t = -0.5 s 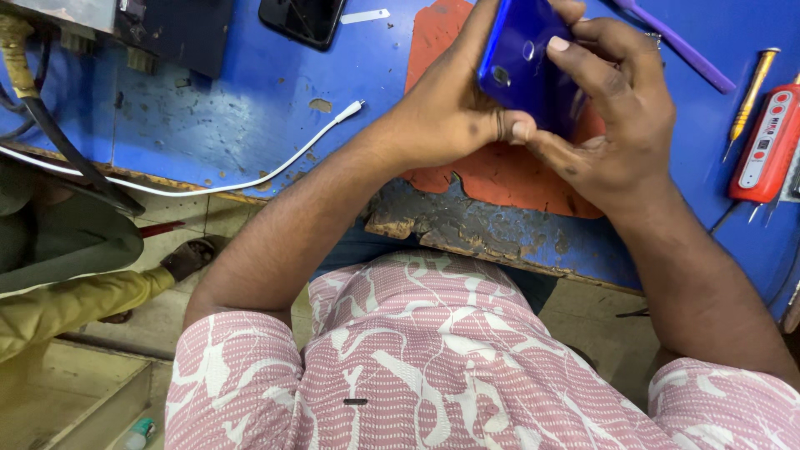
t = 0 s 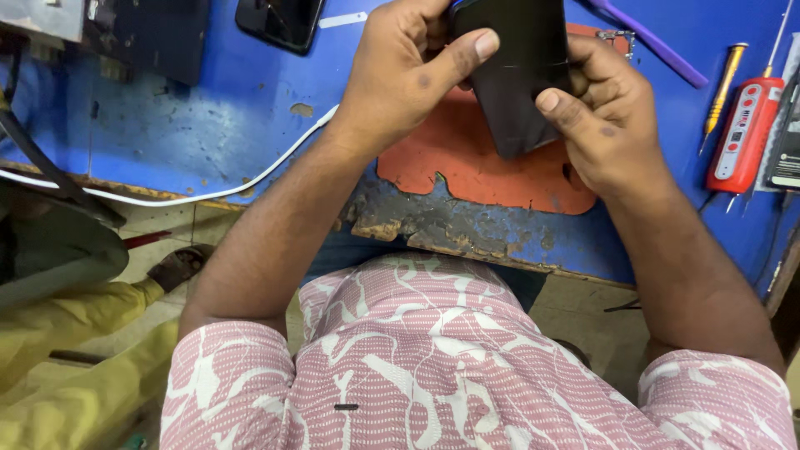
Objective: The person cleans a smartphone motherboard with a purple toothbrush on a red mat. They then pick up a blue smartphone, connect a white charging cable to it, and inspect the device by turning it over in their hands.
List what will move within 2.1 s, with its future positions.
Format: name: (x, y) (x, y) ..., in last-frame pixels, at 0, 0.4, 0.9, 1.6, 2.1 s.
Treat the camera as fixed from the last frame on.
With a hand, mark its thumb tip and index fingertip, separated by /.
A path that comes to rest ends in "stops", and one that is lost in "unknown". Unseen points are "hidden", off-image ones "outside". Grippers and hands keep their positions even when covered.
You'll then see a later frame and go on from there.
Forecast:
blue smartphone: (518, 69) (530, 92) (540, 94) (535, 93) (515, 39)
left hand: (488, 42)/(494, 21) (510, 66)/(509, 4) (505, 45)/(506, 11) (499, 44)/(510, 5) outside
right hand: (543, 97)/(540, 54) (557, 94)/(518, 74) (548, 97)/(480, 100) (567, 89)/(515, 72) (512, 83)/(512, 46)

